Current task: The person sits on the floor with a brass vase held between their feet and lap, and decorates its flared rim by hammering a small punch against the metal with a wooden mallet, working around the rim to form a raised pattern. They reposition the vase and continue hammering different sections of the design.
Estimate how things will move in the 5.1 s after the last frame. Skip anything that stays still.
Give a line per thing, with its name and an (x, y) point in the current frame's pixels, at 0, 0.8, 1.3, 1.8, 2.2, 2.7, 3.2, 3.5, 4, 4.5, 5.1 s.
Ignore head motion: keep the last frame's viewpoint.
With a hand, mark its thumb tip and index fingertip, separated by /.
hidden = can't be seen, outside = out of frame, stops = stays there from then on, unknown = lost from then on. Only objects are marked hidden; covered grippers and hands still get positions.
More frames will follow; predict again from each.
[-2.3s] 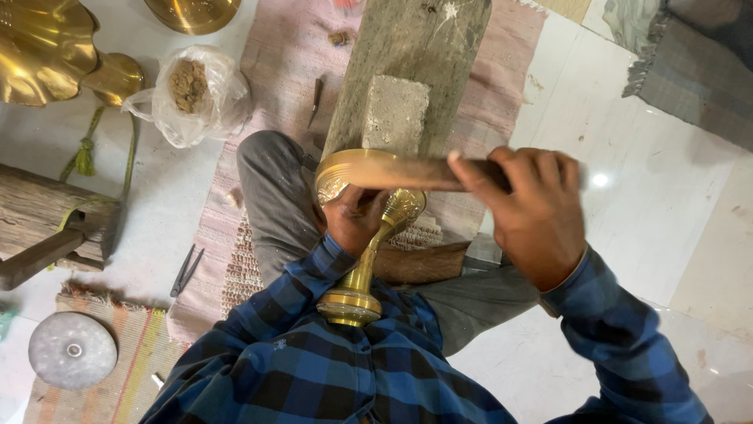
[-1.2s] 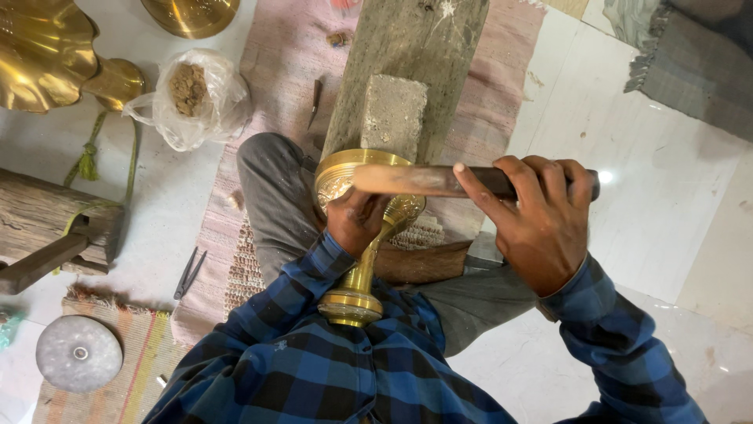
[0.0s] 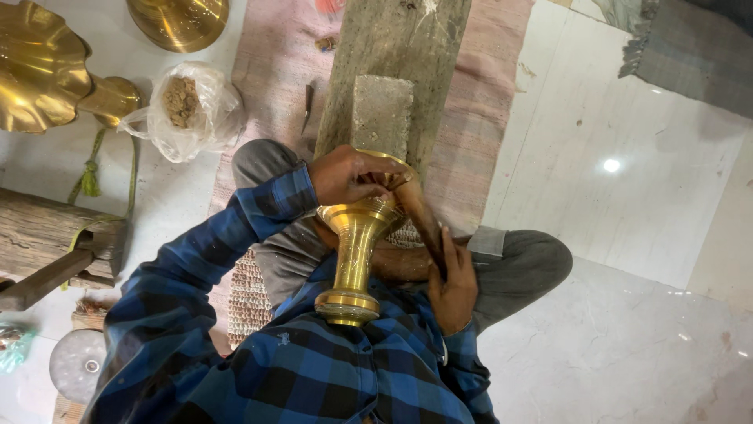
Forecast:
wooden mallet: (426, 224) (449, 211) (437, 221) (492, 223) (445, 221) (448, 222) (437, 231) (429, 229) (478, 248) (452, 234) (449, 233)
small metal punch: (392, 185) (400, 189) (401, 190) (405, 194) (404, 198) (403, 199) (402, 202) (401, 203) (408, 208) (409, 208) (418, 190)
left hand: (382, 195)/(411, 169) (385, 199)/(415, 185) (381, 193)/(411, 182) (387, 207)/(414, 189) (389, 208)/(415, 193) (388, 204)/(414, 194) (386, 211)/(411, 203) (390, 212)/(416, 198) (385, 201)/(418, 200) (387, 211)/(417, 201) (408, 197)/(433, 188)
right hand: (431, 260)/(447, 227) (453, 253)/(470, 219) (453, 265)/(462, 224) (452, 256)/(478, 226) (441, 264)/(463, 231) (444, 257)/(469, 229) (436, 268)/(465, 242) (436, 269)/(449, 232) (438, 264)/(466, 242) (434, 266)/(465, 241) (427, 271)/(457, 239)

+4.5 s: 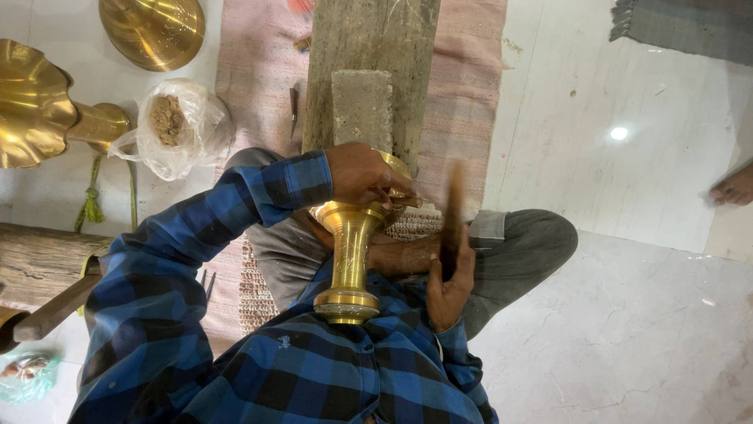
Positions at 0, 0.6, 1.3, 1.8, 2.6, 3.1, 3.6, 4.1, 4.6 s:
wooden mallet: (453, 221) (449, 220) (439, 217) (480, 219) (493, 217) (474, 224) (500, 213) (496, 219) (473, 226)
small metal punch: (406, 200) (413, 181) (417, 201) (416, 199) stops
left hand: (384, 205)/(414, 192) (403, 189)/(427, 178) (399, 211)/(427, 196) (395, 204)/(428, 190) stops
right hand: (438, 256)/(466, 227) (432, 261)/(458, 226) (438, 256)/(456, 223) (452, 253)/(479, 224) (456, 253)/(482, 224) (455, 254)/(478, 223) (459, 251)/(488, 225) (461, 252)/(482, 223) (456, 254)/(480, 222)

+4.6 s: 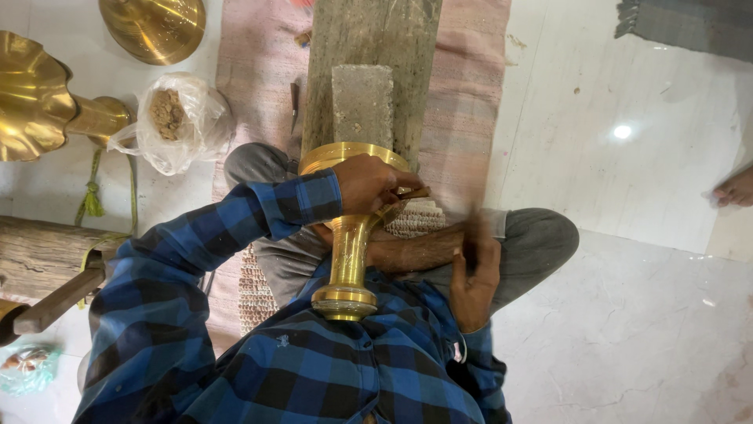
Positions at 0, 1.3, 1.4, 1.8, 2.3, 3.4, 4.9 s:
wooden mallet: (474, 224) (449, 205) (491, 212) (454, 204) (463, 201) (450, 201) (490, 199)
left hand: (391, 204)/(424, 185) (387, 198)/(424, 182) (389, 202)/(420, 183) (390, 195)/(420, 184) (385, 196)/(416, 180) (386, 194)/(419, 179) (378, 198)/(410, 178)
right hand: (457, 252)/(481, 220) (458, 248)/(484, 217) (461, 248)/(495, 218) (459, 247)/(483, 212) (465, 247)/(487, 215) (463, 246)/(486, 215) (464, 240)/(496, 208)

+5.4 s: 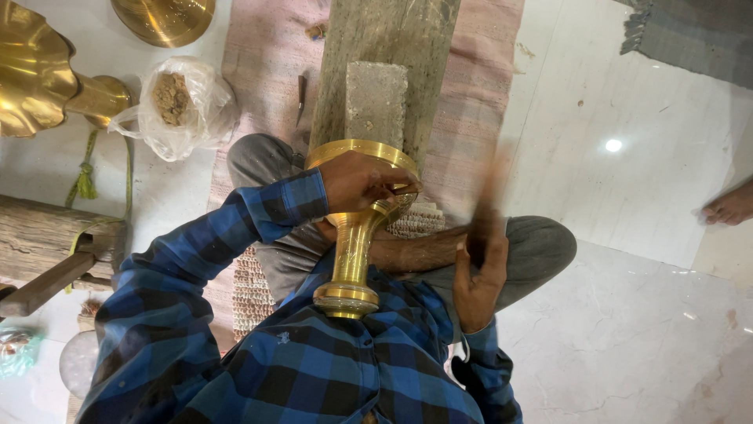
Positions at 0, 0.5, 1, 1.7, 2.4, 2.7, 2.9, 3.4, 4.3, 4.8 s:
wooden mallet: (488, 207) (444, 197) (450, 195) (450, 190) (444, 189) (462, 188) (448, 184) (449, 182) (435, 183) (490, 175)
small metal punch: (404, 190) (401, 189) (402, 186) (401, 186) (400, 185) (398, 186) (401, 185) (396, 182) (378, 189) (373, 188)
left hand: (385, 192)/(415, 177) (384, 192)/(411, 180) (382, 192)/(411, 176) (384, 191)/(408, 176) (384, 193)/(404, 178) (383, 197)/(408, 178) (379, 194)/(410, 173) (384, 191)/(408, 173) (387, 199)/(402, 179) (383, 197)/(396, 172)
right hand: (464, 248)/(479, 213) (465, 245)/(484, 210) (471, 248)/(485, 211) (474, 242)/(486, 206) (473, 238)/(484, 201) (473, 235)/(496, 199) (474, 234)/(489, 198) (480, 232)/(485, 193) (472, 222)/(479, 188) (482, 216)/(505, 179)

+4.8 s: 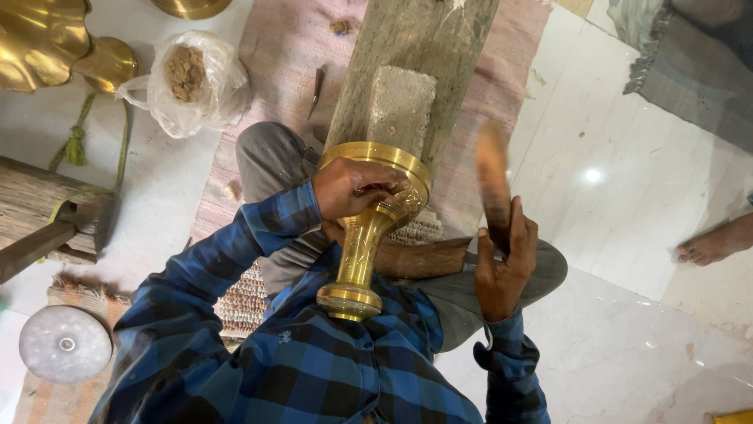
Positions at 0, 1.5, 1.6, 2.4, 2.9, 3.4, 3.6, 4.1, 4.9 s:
wooden mallet: (495, 193) (426, 179) (441, 172) (463, 171) (446, 175) (433, 172) (424, 174) (423, 174) (451, 164)
small metal punch: (379, 191) (376, 184) (373, 185) (373, 186) (373, 184) (366, 184) (367, 183) (366, 182) (358, 186)
right hand: (482, 231)/(511, 199) (472, 219)/(471, 181) (473, 217)/(481, 179) (471, 219)/(467, 181) (470, 222)/(481, 182) (468, 218)/(473, 176) (471, 215)/(466, 177) (473, 214)/(466, 175) (468, 211)/(469, 170)

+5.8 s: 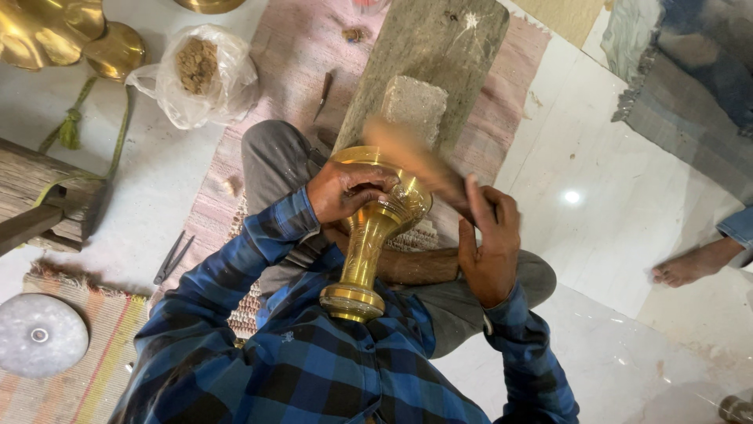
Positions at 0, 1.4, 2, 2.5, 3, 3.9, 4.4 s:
wooden mallet: (432, 171) (421, 169) (420, 169) (412, 176) (412, 174) (437, 179) (424, 230)
small metal punch: (360, 187) (356, 186) (354, 188) (352, 187) (350, 188) (342, 153) (340, 133)
left hand: (377, 198)/(391, 176) (378, 198)/(388, 177) (375, 197)/(379, 177) (376, 198)/(380, 183) (373, 199)/(381, 183) (354, 167)/(352, 148) (354, 150)/(350, 134)
right hand: (468, 217)/(474, 174) (470, 219)/(465, 176) (467, 214)/(453, 177) (464, 214)/(447, 178) (467, 212)/(449, 175) (461, 231)/(476, 192) (406, 270)/(426, 248)

